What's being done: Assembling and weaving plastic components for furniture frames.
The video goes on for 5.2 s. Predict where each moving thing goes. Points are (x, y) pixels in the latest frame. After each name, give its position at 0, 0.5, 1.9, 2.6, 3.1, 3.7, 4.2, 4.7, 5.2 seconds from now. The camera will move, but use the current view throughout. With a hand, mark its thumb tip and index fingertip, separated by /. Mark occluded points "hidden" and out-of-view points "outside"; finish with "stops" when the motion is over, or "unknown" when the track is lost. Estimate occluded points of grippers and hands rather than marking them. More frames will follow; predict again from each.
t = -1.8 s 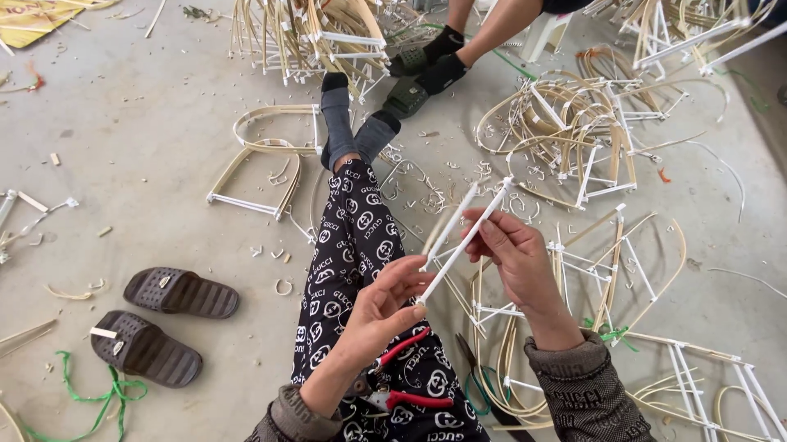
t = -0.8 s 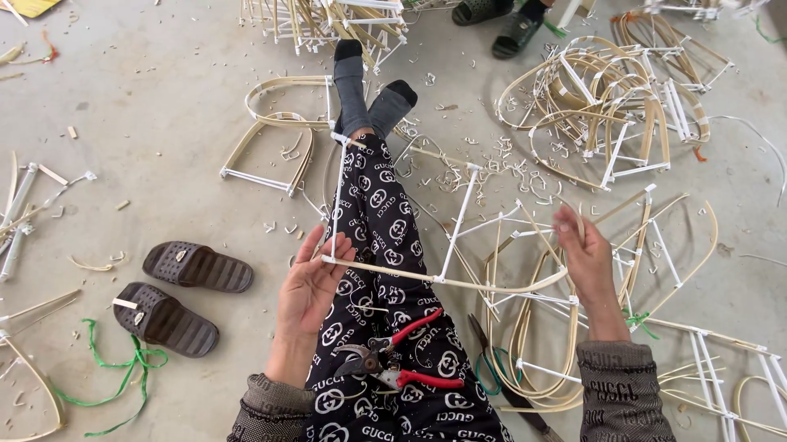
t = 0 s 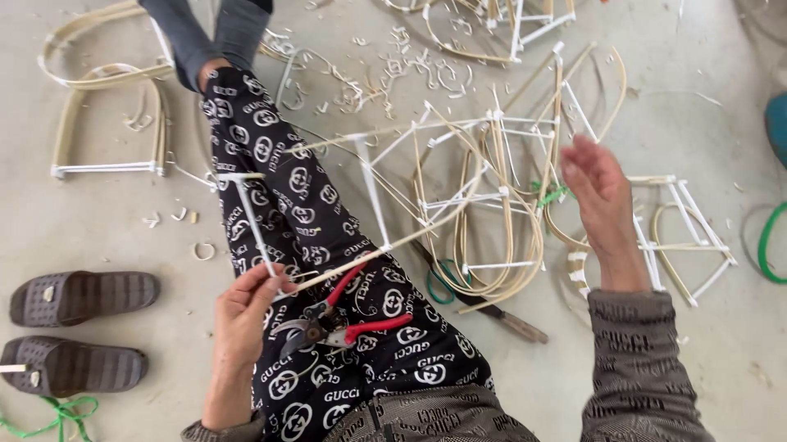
U-shaped bamboo frame with white crossbar: (381, 199) (308, 186) (181, 166) (386, 144) (394, 147) (391, 79) (391, 79) (380, 90) outside
white-wrapped rod: (255, 230) (228, 243) (138, 331) (299, 322) (268, 318) (156, 313) (189, 312) (163, 337) (159, 363)
red-handled pruning shears: (334, 325) (334, 325) (342, 298) (364, 268) (357, 275) (356, 366) (337, 380) stops
wooden-handled knife: (498, 314) (495, 286) hidden (482, 350) (482, 350) hidden hidden hidden hidden
left hand: (279, 281)/(284, 268) (275, 296)/(265, 274) (236, 335)/(228, 321) (281, 331)/(280, 318) (267, 326)/(268, 310) (213, 353)/(210, 332) (211, 365)/(211, 343) (191, 397)/(188, 374) (178, 426)/(184, 397)
right hand: (566, 170)/(573, 143) (498, 312)/(504, 294) (366, 310)/(329, 275) (345, 298)/(335, 266) (330, 292)/(327, 278) (342, 339)/(321, 298) (379, 122)/(382, 97) (373, 115)/(374, 111) (10, 277)/outside

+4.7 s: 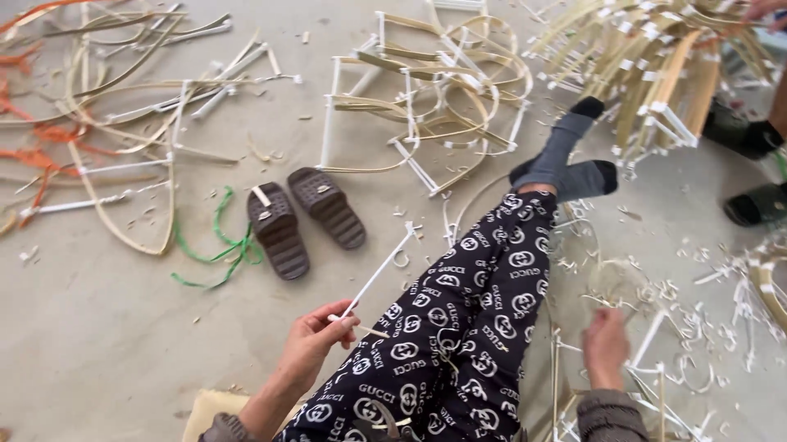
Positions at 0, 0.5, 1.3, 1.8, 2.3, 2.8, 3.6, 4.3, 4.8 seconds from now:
U-shaped bamboo frame with white crossbar: (630, 309) (500, 127) (216, 166) stops
white-wrapped rod: (378, 274) (369, 286) (418, 321) (427, 357) (405, 401) (391, 414) (416, 320) hidden hidden
red-handled pruning shears: (391, 427) (391, 427) (391, 427) (433, 437) (440, 429) (445, 422) (420, 441) hidden hidden
left hand: (349, 320)/(354, 304) (333, 327)/(346, 315) (385, 346)/(387, 295) (403, 430)/(409, 417) outside (373, 409)/(384, 396) (339, 322)/(353, 317) outside outside
right hand: (599, 313)/(600, 311) (470, 212)/(468, 184) (461, 345)/(456, 328) (441, 421)/(438, 407) unknown

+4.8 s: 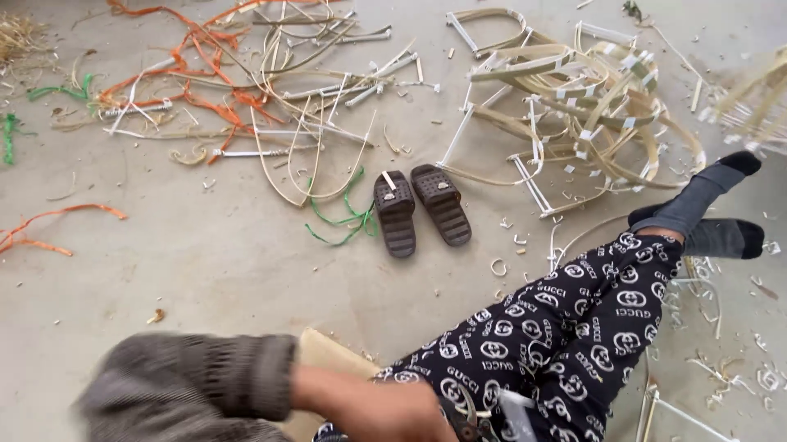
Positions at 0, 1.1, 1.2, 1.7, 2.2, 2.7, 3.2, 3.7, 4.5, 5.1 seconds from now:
white-wrapped rod: hidden (576, 380) (578, 393) (572, 433) (612, 440) (529, 398) (506, 386) (515, 375) (526, 411) (517, 390)
left hand: outside/(421, 434) (592, 378)/(620, 371) (586, 379)/(608, 381) (534, 415)/(550, 407) (574, 412)/(584, 418) outside outside outside outside outside

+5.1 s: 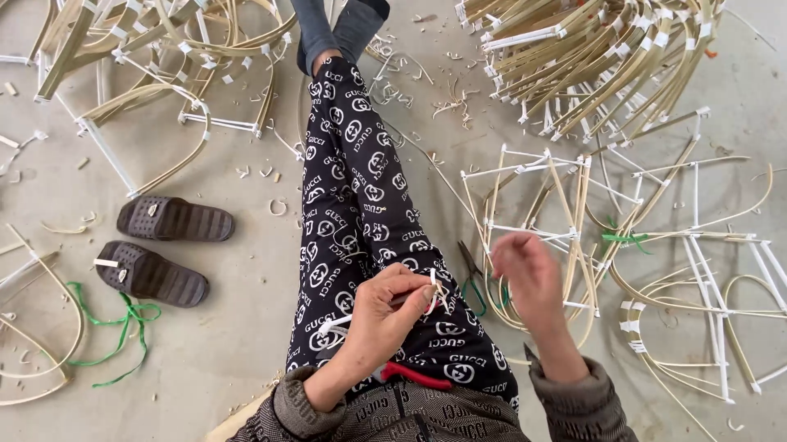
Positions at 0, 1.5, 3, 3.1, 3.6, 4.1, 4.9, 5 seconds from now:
white-wrapped rod: (342, 322) (604, 313) (507, 381) (512, 382) (517, 401) outside (718, 251) (704, 228)
taped bundle of curved bamboo strips: (635, 325) (635, 325) (583, 339) (581, 339) (580, 342) (575, 372) (367, 310) (326, 319)
left hand: (432, 292)/(439, 290) (323, 279)/(324, 257) (291, 273)/(290, 252) (287, 273)/(286, 253) (283, 268)/(283, 250) (432, 312)/(447, 300) (376, 263)/(368, 237) (336, 262)/(338, 243)
right hand: (510, 246)/(501, 243) (654, 349)/(650, 345) (535, 367)/(533, 371) (542, 368)/(537, 369) (541, 376)/(537, 378) (629, 396)/(621, 405) (764, 290)/(759, 295) (746, 270)/(742, 278)

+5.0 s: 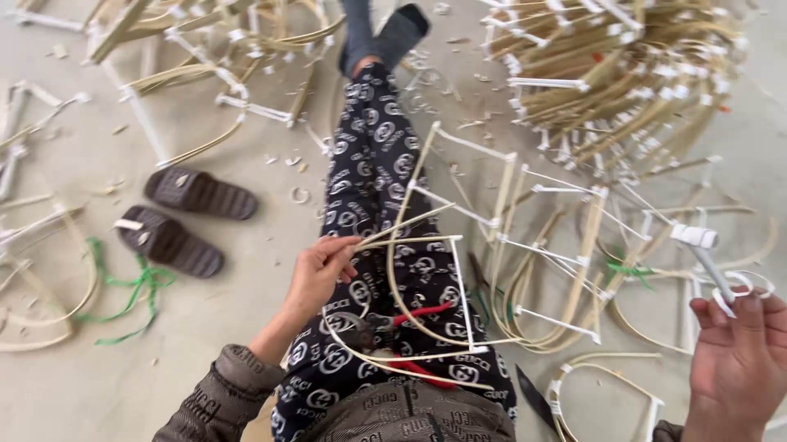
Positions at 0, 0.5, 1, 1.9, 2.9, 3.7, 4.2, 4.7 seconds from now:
white-wrapped rod: (708, 263) (447, 235) (355, 248) (315, 266) (301, 268) (288, 283) stops
taped bundle of curved bamboo strips: (338, 301) (296, 349) (282, 363) (272, 380) (269, 302) (293, 321) (251, 361) (260, 378)
left hand: (351, 249)/(355, 232) (313, 284)/(316, 269) (376, 234)/(384, 236) (380, 238)/(399, 215) (393, 229)/(395, 226) (392, 227)/(393, 223) (375, 231)/(380, 216) (382, 235)/(386, 220)
right hand: (744, 307)/(740, 314) (530, 205)/(529, 198) (390, 228)/(387, 223) (403, 199)/(402, 192) (375, 226)/(363, 202) (423, 216)/(408, 158) (418, 199)/(404, 173) (392, 222)/(380, 196)

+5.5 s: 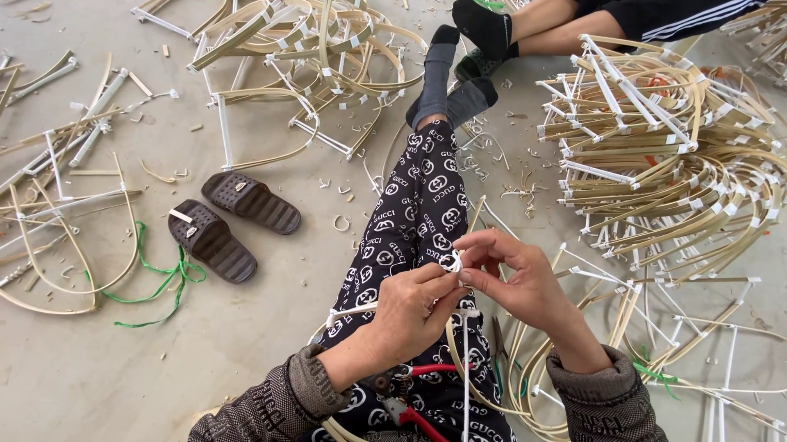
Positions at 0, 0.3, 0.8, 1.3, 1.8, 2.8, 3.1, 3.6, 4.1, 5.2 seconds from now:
white-wrapped rod: (365, 308) (366, 308) (368, 307) (366, 307) (368, 308) (357, 307) (360, 306) (348, 309) (340, 308) (356, 309)
taped bundle of curved bamboo strips: (326, 405) (331, 412) (339, 412) (337, 415) (339, 414) (340, 417) (340, 417) (337, 419) (326, 420) (334, 422)
left hand: (463, 290)/(464, 282) (464, 297)/(464, 285) (469, 303)/(464, 298) (467, 303)/(457, 297) (467, 304)/(459, 298) (452, 293)/(457, 280) (452, 296)/(462, 280) (443, 284)/(451, 270) (431, 276)/(442, 255) (459, 313)/(461, 298)
right hand: (464, 274)/(458, 246) (464, 274)/(458, 243) (464, 266)/(466, 236) (464, 264)/(473, 233) (469, 265)/(483, 243) (490, 275)/(472, 276) (482, 281)/(472, 281) (458, 299)/(452, 284) (465, 301)/(460, 285) (487, 272)/(479, 284)

